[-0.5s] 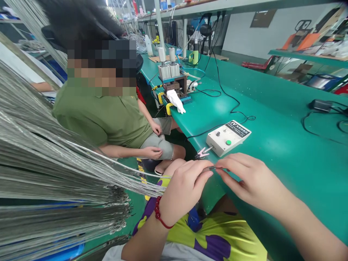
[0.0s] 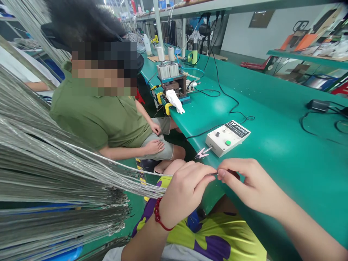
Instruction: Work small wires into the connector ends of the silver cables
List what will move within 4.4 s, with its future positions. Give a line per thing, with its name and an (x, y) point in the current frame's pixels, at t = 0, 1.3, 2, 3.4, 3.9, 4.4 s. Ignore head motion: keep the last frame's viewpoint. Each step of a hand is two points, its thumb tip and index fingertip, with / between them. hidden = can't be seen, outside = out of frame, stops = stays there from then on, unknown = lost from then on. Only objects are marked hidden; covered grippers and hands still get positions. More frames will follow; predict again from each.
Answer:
silver cable with small wires at its end: (215, 174) (217, 178) (216, 185) (220, 181) (209, 173) (221, 180)
left hand: (212, 175)/(218, 176) (214, 174)/(221, 179) (216, 186)/(214, 198) (219, 181)/(217, 194) (202, 171)/(208, 181) (216, 179)/(222, 187)
right hand: (219, 172)/(222, 185) (221, 183)/(227, 202) (220, 185)/(226, 197) (227, 176)/(238, 190) (252, 160)/(259, 172) (228, 183)/(232, 193)

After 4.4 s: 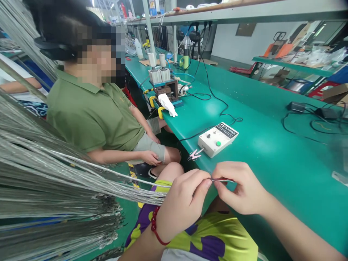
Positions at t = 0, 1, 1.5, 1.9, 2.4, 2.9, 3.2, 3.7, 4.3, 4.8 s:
silver cable with small wires at its end: (212, 180) (214, 190) (208, 179) (193, 163) (208, 180) (210, 182) (208, 191) (213, 212) (208, 179) (216, 183)
left hand: (207, 179)/(214, 187) (212, 183)/(215, 195) (204, 176)/(208, 188) (193, 165)/(195, 176) (205, 178)/(208, 192) (207, 180)/(206, 196) (208, 184)/(204, 201) (219, 211)/(217, 224) (206, 177)/(209, 188) (211, 180)/(212, 195)
right hand: (219, 182)/(222, 191) (216, 197)/(226, 214) (215, 175)/(233, 185) unknown

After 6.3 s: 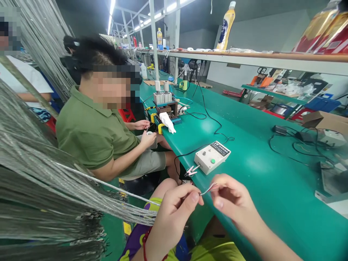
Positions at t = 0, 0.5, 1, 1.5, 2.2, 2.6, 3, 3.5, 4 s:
silver cable with small wires at its end: (201, 194) (206, 195) (207, 191) (200, 193) (207, 206) (210, 206) (211, 207) (202, 194) (198, 195)
left hand: (200, 191)/(203, 209) (206, 190)/(210, 211) (206, 191)/(210, 207) (196, 189)/(196, 212) (207, 202)/(208, 224) (209, 202)/(208, 224) (207, 201)/(212, 225) (200, 192)/(199, 214) (189, 189)/(196, 208)
right hand: (212, 197)/(213, 196) (206, 197)/(208, 199) (208, 175)/(214, 183) (203, 195)/(204, 194) (208, 209)/(213, 221) (213, 210)/(217, 223) (243, 159)/(244, 169) (201, 194)/(203, 196) (211, 229)/(211, 246)

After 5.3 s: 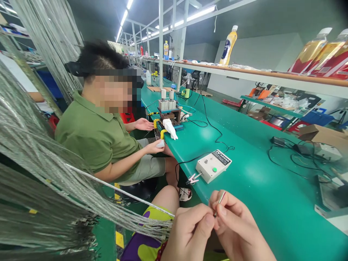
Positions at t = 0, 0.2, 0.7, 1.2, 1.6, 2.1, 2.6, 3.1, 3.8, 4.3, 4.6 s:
silver cable with small wires at its end: (215, 214) (215, 215) (215, 216) (216, 211) (210, 207) (212, 208) (215, 210) (216, 212) (206, 202) stops
left hand: (212, 214)/(214, 238) (211, 212)/(214, 236) (211, 213)/(216, 234) (212, 207)/(214, 230) (206, 201)/(209, 225) (209, 204)/(211, 230) (213, 204)/(213, 229) (213, 205)/(215, 231) (204, 199)/(209, 207) (210, 202)/(189, 175) (214, 204)/(197, 180)
right hand: (220, 206)/(222, 217) (223, 205)/(224, 217) (228, 207)/(229, 219) (229, 187)/(229, 199) (225, 195)/(217, 193) (215, 209)/(217, 213) (220, 202)/(227, 208) (229, 196)/(233, 202) (207, 195)/(209, 209) (211, 204)/(204, 204) (212, 205)/(206, 205)

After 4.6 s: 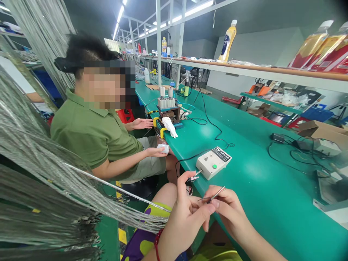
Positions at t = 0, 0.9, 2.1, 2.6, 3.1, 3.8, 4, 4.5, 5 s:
silver cable with small wires at its end: (207, 200) (189, 159) (178, 146) (175, 150) (174, 151) (172, 139) (172, 143) (170, 149) (173, 148)
silver cable with small wires at its end: hidden hidden hidden hidden hidden (172, 201) (177, 194) (175, 184) (171, 159)
bundle of silver cables: (106, 204) (81, 201) (86, 198) (84, 201) (81, 204) (85, 197) stops
left hand: (213, 200)/(196, 176) (182, 242)/(183, 240) (166, 232)/(167, 236) unknown
right hand: (212, 200)/(206, 200) (196, 150)/(198, 151) (178, 141)/(181, 141) (176, 146)/(179, 144) (176, 148)/(179, 146) (174, 142)/(177, 139) (172, 142)/(174, 140) (173, 142)/(177, 140) (176, 143)/(180, 141)

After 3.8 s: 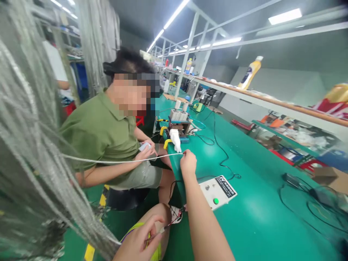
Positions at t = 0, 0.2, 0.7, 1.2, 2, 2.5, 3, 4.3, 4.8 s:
silver cable with small wires at its end: (178, 154) (177, 158) (173, 164) (177, 164) (178, 168) (163, 173) (159, 183) (117, 198) (148, 185)
silver cable with small wires at its end: (162, 230) (170, 223) (172, 213) (175, 183) (188, 199) (201, 221) (119, 228) (85, 217) (152, 198)
bundle of silver cables: (76, 212) (76, 212) (76, 212) (76, 212) (76, 212) (76, 212) (76, 212) (99, 202) (44, 223)
left hand: (161, 232)/(167, 224) (162, 229)/(170, 222) (172, 211)/(169, 227) (172, 183)/(178, 197) (186, 203)/(190, 208) (195, 226)/(194, 233) (95, 219)/(56, 213) (99, 204)/(103, 200) (142, 194)/(146, 201)
right hand: (180, 157)/(183, 154) (177, 156)/(180, 154) (179, 157)/(182, 155) (181, 159)/(185, 157) (185, 162)/(185, 164) (165, 169)/(167, 176) (120, 231)/(117, 237) (127, 198)/(125, 202) (101, 240)/(96, 230)

